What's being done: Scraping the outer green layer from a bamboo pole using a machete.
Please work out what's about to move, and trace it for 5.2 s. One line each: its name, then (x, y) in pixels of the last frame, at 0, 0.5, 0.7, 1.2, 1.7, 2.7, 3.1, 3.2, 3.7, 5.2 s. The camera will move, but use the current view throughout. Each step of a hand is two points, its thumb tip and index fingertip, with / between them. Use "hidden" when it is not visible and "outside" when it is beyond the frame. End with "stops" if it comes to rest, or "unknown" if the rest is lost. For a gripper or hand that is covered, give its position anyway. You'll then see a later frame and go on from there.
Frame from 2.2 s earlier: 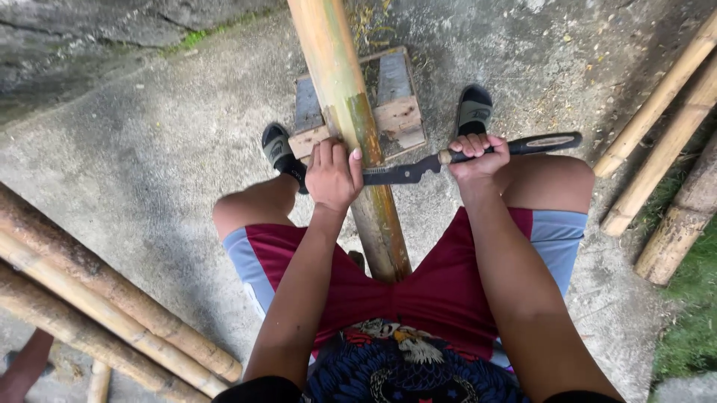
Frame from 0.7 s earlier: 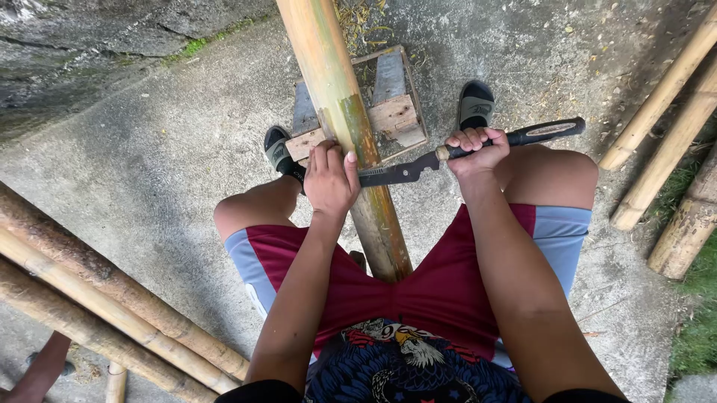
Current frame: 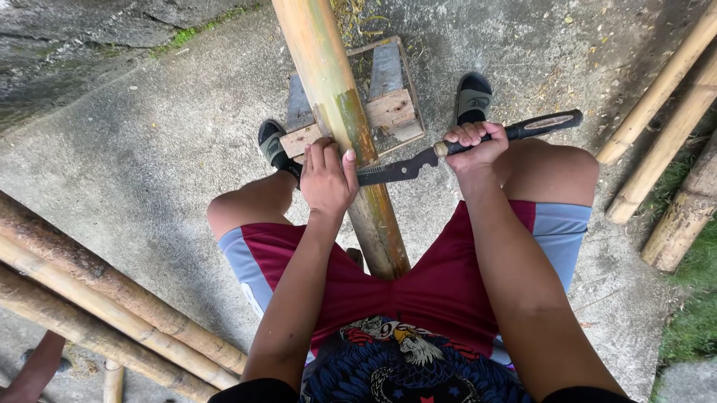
black-handled machete: (435, 152) (436, 153) (435, 152) (436, 148) (434, 146) (428, 141) (427, 126) (429, 137) (429, 136) (420, 89)
left hand: (350, 150)/(337, 144) (347, 152)/(337, 147) (348, 152)/(338, 147) (347, 154)/(339, 148) (346, 153)/(340, 150) (336, 141)/(331, 143) (327, 126)/(324, 129) (331, 139)/(328, 141) (333, 136)/(326, 137) (318, 83)/(313, 87)
right hand: (488, 122)/(487, 136) (489, 123)/(487, 137) (490, 123)/(487, 138) (491, 115)/(487, 131) (488, 113)/(485, 129) (485, 107)/(483, 123) (487, 90)/(484, 108) (488, 100)/(486, 118) (489, 102)/(486, 119) (483, 53)/(479, 72)

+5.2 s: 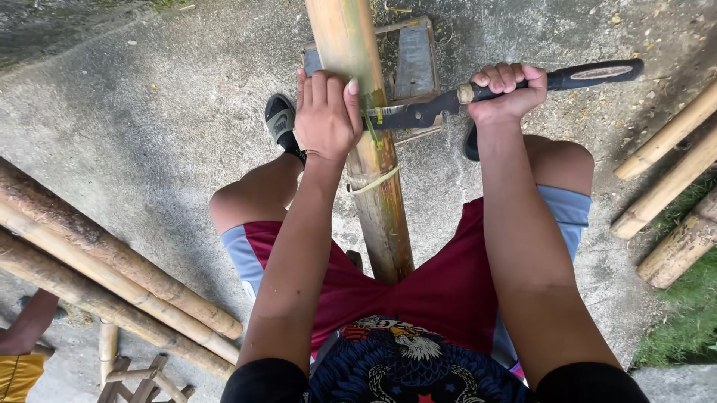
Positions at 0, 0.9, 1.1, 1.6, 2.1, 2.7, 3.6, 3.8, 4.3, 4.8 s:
black-handled machete: (458, 97) (461, 128) (463, 117) (462, 120) (461, 116) (499, 70) (549, 85) (552, 92) (492, 129) (447, 165)
left hand: (351, 84)/(343, 85) (357, 119)/(351, 109) (351, 96)/(345, 90) (354, 92)/(340, 82) (354, 85)/(342, 78) (331, 96)/(324, 81) (372, 121)/(369, 86) (417, 180)/(405, 167) (348, 200)/(354, 198) (325, 166)/(342, 163)
right hand: (529, 62)/(521, 82) (530, 90)/(525, 109) (533, 84)/(525, 103) (536, 91)/(529, 111) (537, 87)/(529, 107) (572, 79)/(559, 93) (641, 101)/(620, 116) (641, 104)/(619, 119) (577, 108)/(563, 129) (510, 130)/(502, 147)

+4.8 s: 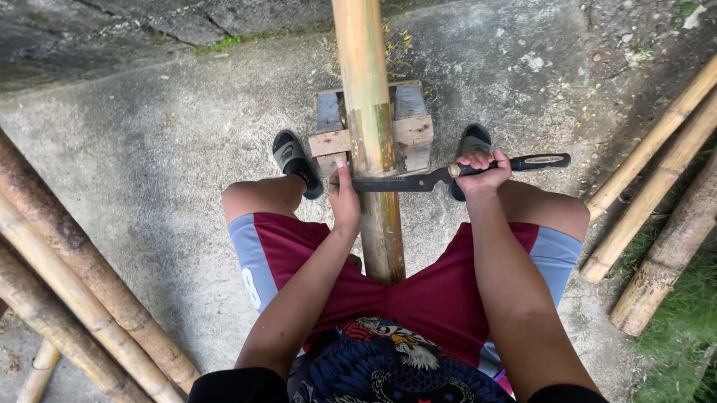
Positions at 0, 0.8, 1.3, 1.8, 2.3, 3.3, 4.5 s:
left hand: (340, 161)/(352, 166) (345, 154)/(361, 160) (345, 147)/(360, 156) (347, 146)/(360, 161) (347, 143)/(361, 161) stops

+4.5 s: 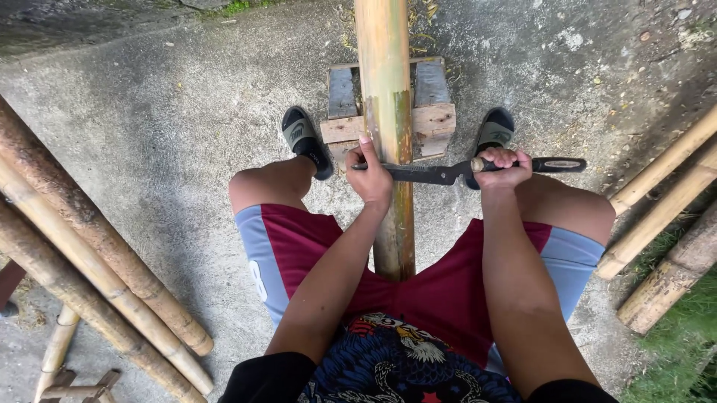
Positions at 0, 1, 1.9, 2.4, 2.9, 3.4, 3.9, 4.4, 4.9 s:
black-handled machete: (469, 167) (482, 136) (477, 137) (478, 130) (477, 129) (476, 125) (480, 129) stops
left hand: (365, 136)/(373, 152) (368, 112)/(374, 136) (363, 122)/(369, 152) (364, 118)/(369, 148) (365, 119)/(370, 147) (363, 110)/(369, 119) (366, 108)/(369, 118) (367, 102)/(370, 114) (367, 102)/(369, 110)
right hand: (521, 148)/(517, 161) (537, 118)/(530, 131) (529, 115)/(525, 129) (529, 107)/(526, 123) (530, 108)/(527, 123) (529, 110)/(526, 124) (535, 107)/(530, 123) (534, 119)/(529, 134) (533, 118)/(527, 132)

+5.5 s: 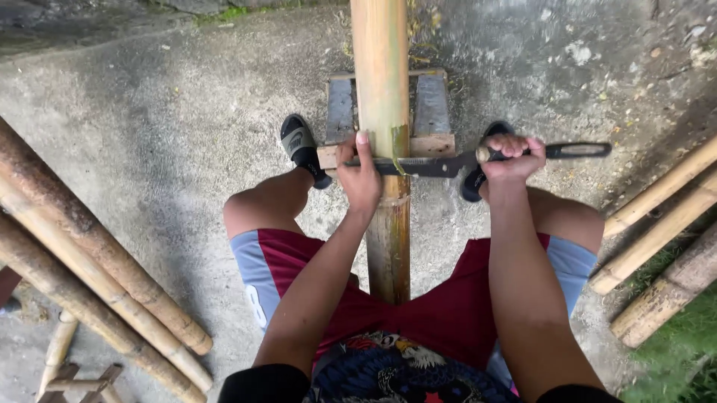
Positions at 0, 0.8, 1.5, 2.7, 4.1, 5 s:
black-handled machete: (475, 157) (473, 151) (474, 155) (477, 145) (482, 145) (488, 92)
left hand: (363, 140)/(365, 142) (366, 126)/(362, 125) (367, 120)/(362, 118) (370, 110)/(359, 108) (378, 102)/(362, 103) (369, 51)/(366, 57)
right hand: (531, 141)/(527, 155) (532, 137)/(525, 150) (532, 140)/(526, 153) (537, 133)/(528, 148) (536, 129)/(532, 146) (548, 76)/(543, 91)

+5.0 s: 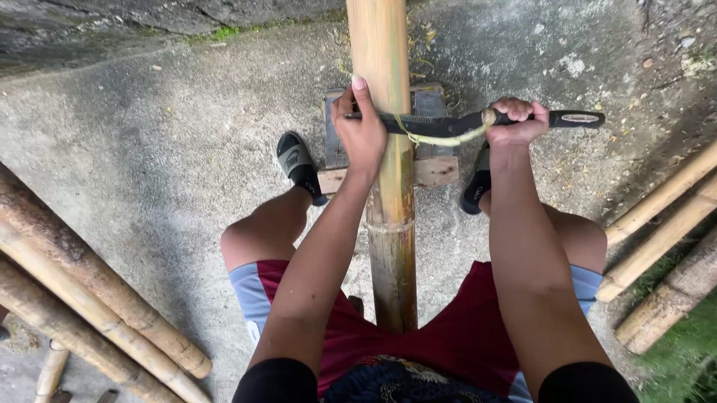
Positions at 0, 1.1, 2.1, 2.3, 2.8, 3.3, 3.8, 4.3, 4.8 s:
black-handled machete: (479, 119) outside (671, 131) (635, 204) (489, 221) (460, 231) (465, 202) (469, 120) (469, 215)
partly scraped bamboo pole: (389, 160) (389, 160) (376, 176) (376, 186) stops
right hand: (537, 99)/(533, 115) outside (621, 108)/(644, 132) (670, 183)/(683, 205) (573, 224)/(547, 239) (522, 211)/(515, 223) (529, 179)/(524, 194) (542, 103)/(536, 123) (529, 197)/(525, 210)

